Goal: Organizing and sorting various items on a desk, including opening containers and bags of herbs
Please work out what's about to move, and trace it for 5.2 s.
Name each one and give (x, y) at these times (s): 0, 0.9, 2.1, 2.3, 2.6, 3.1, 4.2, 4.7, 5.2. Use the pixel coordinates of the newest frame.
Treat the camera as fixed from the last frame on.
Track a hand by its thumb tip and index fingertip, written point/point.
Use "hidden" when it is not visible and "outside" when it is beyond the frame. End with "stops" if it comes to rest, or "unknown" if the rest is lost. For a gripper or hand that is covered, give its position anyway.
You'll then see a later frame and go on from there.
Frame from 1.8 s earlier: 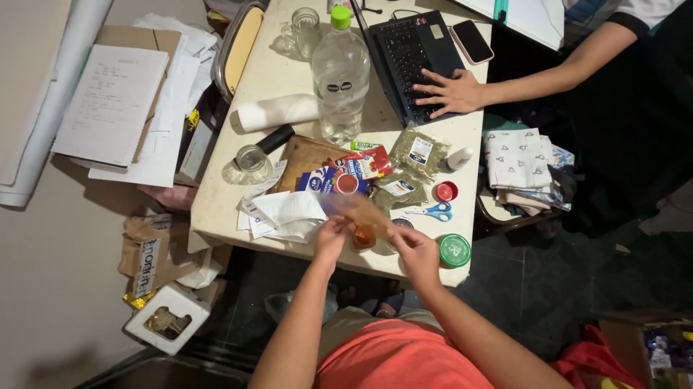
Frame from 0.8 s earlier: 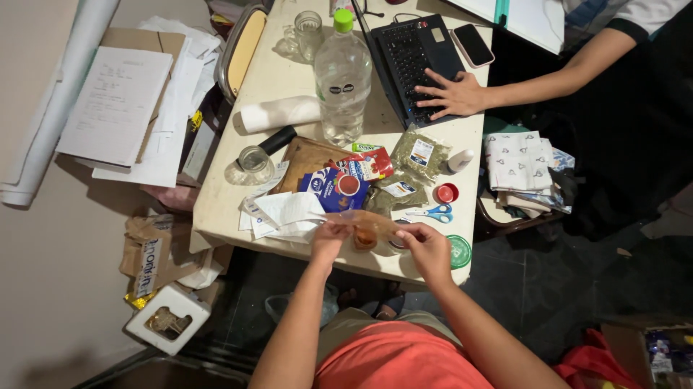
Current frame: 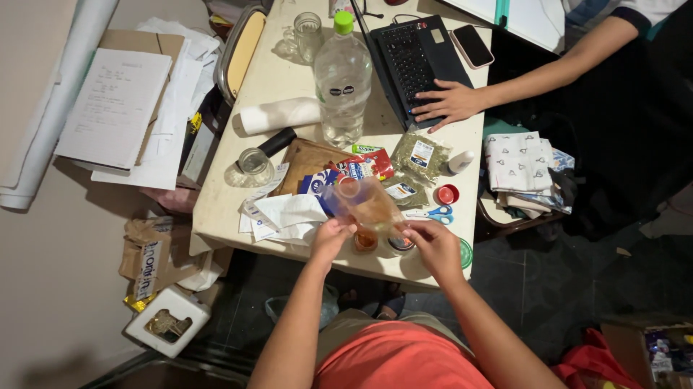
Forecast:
clear plastic spice bag: (364, 204) (376, 217) (369, 211) (362, 208) (361, 208) (360, 211) (364, 212) (360, 204) (360, 214)
left hand: (357, 227)/(353, 222) (358, 226)/(358, 217) (358, 223)/(357, 217) (354, 220)/(353, 215) (359, 232)/(355, 225) (373, 229)/(366, 227) (371, 230)/(364, 227) (371, 228)/(364, 224) (361, 228)/(356, 227)
right hand: (400, 231)/(404, 222) (393, 245)/(400, 226) (395, 240)/(403, 222) (398, 228)/(398, 219) (398, 226)/(399, 218) (407, 229)/(405, 225) (403, 230)/(409, 226) (392, 229)/(395, 216) (392, 237)/(392, 224)

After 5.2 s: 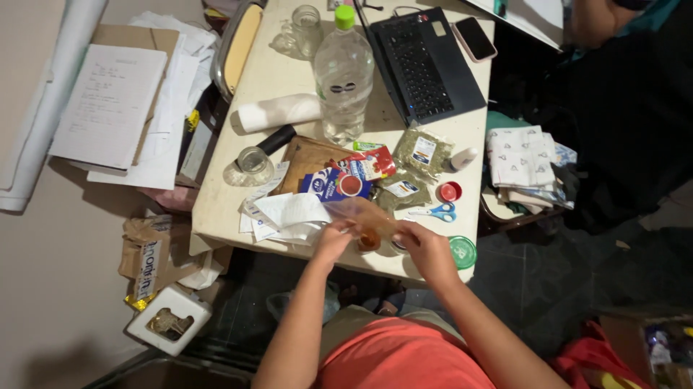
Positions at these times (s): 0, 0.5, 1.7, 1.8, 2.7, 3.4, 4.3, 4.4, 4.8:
clear plastic spice bag: (363, 215) (365, 217) (337, 191) stops
small jar of orange spice: (368, 240) (368, 240) (368, 240) (368, 240) (411, 209) (433, 219) (431, 216) (443, 222) (449, 259)
red jar lid: (449, 191) (449, 191) (449, 192) (455, 188) (422, 146) (453, 151) (453, 192) (458, 196) (488, 253)
left hand: (363, 228)/(359, 226) (363, 225)/(360, 223) (359, 255)/(347, 231) (370, 271)/(356, 227) (415, 166)/(420, 162) (431, 161)/(437, 163) (472, 243)/(433, 182) (458, 223)/(438, 182) (485, 292)/(457, 220)
right hand: (395, 238)/(395, 224) (396, 236)/(399, 229) (445, 201)/(455, 180) (450, 196)/(458, 171) (441, 167)/(415, 133) (452, 173)/(432, 133) (434, 229)/(426, 170) (431, 225)/(437, 168) (475, 280)/(455, 230)

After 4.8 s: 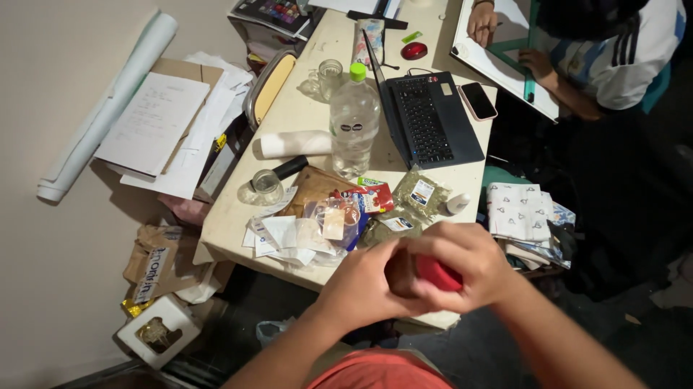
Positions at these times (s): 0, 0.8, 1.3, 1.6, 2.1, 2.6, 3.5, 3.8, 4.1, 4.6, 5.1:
small jar of orange spice: (403, 272) (383, 218) (429, 217) (434, 208) (435, 201) (415, 203) (384, 235) (389, 237) (390, 237) (414, 221) (402, 202)
red jar lid: (437, 272) (402, 203) (466, 185) (468, 184) (464, 185) (448, 179) (406, 191) (412, 190) (408, 192) (430, 209) (432, 179)
left hand: (430, 304)/(417, 244) (406, 227)/(382, 199) (345, 224)/(298, 180) (330, 238)/(317, 211) (335, 254)/(328, 230) (345, 253)/(342, 232) (375, 274)/(360, 236) (361, 272)/(372, 244) (358, 262)/(403, 263) (323, 261)/(346, 261) (326, 252)/(344, 249)
right hand: (415, 286)/(405, 245) (381, 195)/(399, 190) (453, 192)/(456, 174) (478, 182)/(455, 181) (461, 180)/(455, 188) (440, 175)/(440, 181) (407, 209)/(395, 190) (418, 218)/(409, 165) (408, 220)/(402, 186) (433, 208)/(417, 207) (425, 184)/(424, 168)

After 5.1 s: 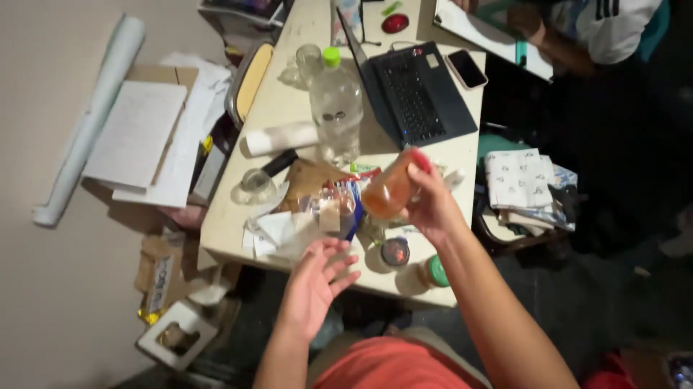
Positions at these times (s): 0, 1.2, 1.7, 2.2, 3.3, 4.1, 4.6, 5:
small jar of orange spice: (390, 190) (356, 234) (317, 225) (341, 254) (360, 256) stops
red jar lid: (418, 162) (347, 203) (278, 206) (342, 244) (363, 248) stops
spice jar with green lid: (435, 271) (435, 271) (435, 271) (435, 271) (470, 254) (510, 172) (515, 170) (446, 223)
left hand: (317, 250)/(336, 244) (364, 254)/(343, 205) (309, 248)/(302, 204) (360, 263)/(338, 236) (363, 277)/(344, 245) (318, 257)/(301, 236) (300, 251)/(287, 234) (295, 252)/(282, 233)
right hand: (409, 169)/(409, 151) (422, 206)/(398, 146) (438, 227)/(430, 199) (458, 252)/(464, 225) (489, 245)/(489, 234) (542, 159)/(524, 148) (556, 161)/(542, 149) (444, 207)/(461, 167)

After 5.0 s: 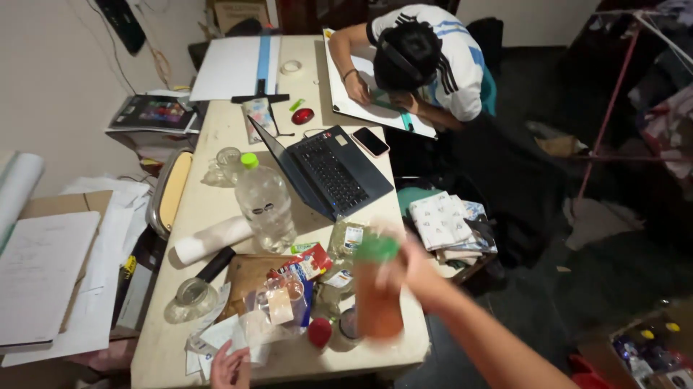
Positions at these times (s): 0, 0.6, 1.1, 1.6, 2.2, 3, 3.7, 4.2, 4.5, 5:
spice jar with green lid: (378, 286) (380, 279) (378, 265) (381, 256) (388, 264) (407, 234) (387, 290) stops
small empty glass jar: (350, 326) (350, 326) (350, 326) (350, 326) (350, 326) (350, 326) (350, 326) (360, 326) (384, 346) (371, 326)
dark metal lid with white underside: (350, 322) (350, 322) (350, 322) (350, 322) (350, 322) (350, 322) (350, 322) (360, 320) (384, 333) (341, 321)
left hand: (248, 357)/(229, 341) (370, 335)/(355, 283) (378, 321)/(311, 296) (372, 325)/(329, 272) (384, 346)/(340, 278) (285, 320)/(273, 300) (360, 346)/(357, 309) (361, 340)/(360, 303) (401, 351)/(385, 307) (337, 309)/(341, 299)
right hand: (375, 270)/(380, 231) (408, 278)/(380, 201) (413, 267)/(397, 206) (402, 263)/(400, 197) (402, 270)/(411, 194) (401, 260)/(437, 186) (380, 311)/(396, 267) (395, 344)/(407, 298) (382, 366)/(372, 313) (363, 347)/(374, 297)

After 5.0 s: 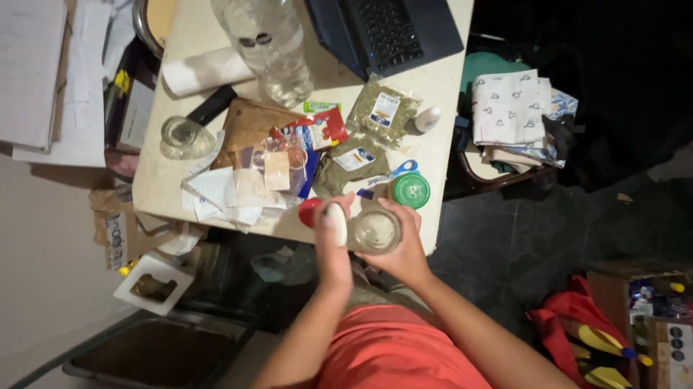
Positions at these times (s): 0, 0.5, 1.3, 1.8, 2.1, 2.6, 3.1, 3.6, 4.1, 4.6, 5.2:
small empty glass jar: (376, 230) (348, 221) stops
dark metal lid with white underside: (336, 225) (270, 215) (254, 180) (261, 174) (261, 175) (256, 180) (256, 180) (256, 180) (256, 180) (256, 180) hidden
bag of light green dried herbs: (382, 111) (382, 111) (382, 111) (384, 105) (374, 98) (371, 180) (327, 202) (305, 273) (279, 281) (244, 300) (230, 272)
left hand: (334, 212)/(344, 198) (245, 208)/(273, 196) (238, 170)/(240, 167) (262, 167)/(252, 160) (256, 174)/(245, 165) (332, 186)/(335, 183) (265, 230)/(269, 210) (262, 273)/(276, 266) (231, 278)/(235, 280) (210, 289)/(213, 292) (146, 290)/(157, 287)
right hand: (356, 255)/(386, 206) (341, 242)/(354, 201) (394, 226)/(394, 200) (381, 132)/(372, 105) (394, 118)/(392, 91) (428, 188)/(429, 150) (393, 210)/(393, 201) (322, 249)/(335, 236) (290, 273)/(295, 265) (227, 320)/(231, 313) (254, 268)/(251, 259)

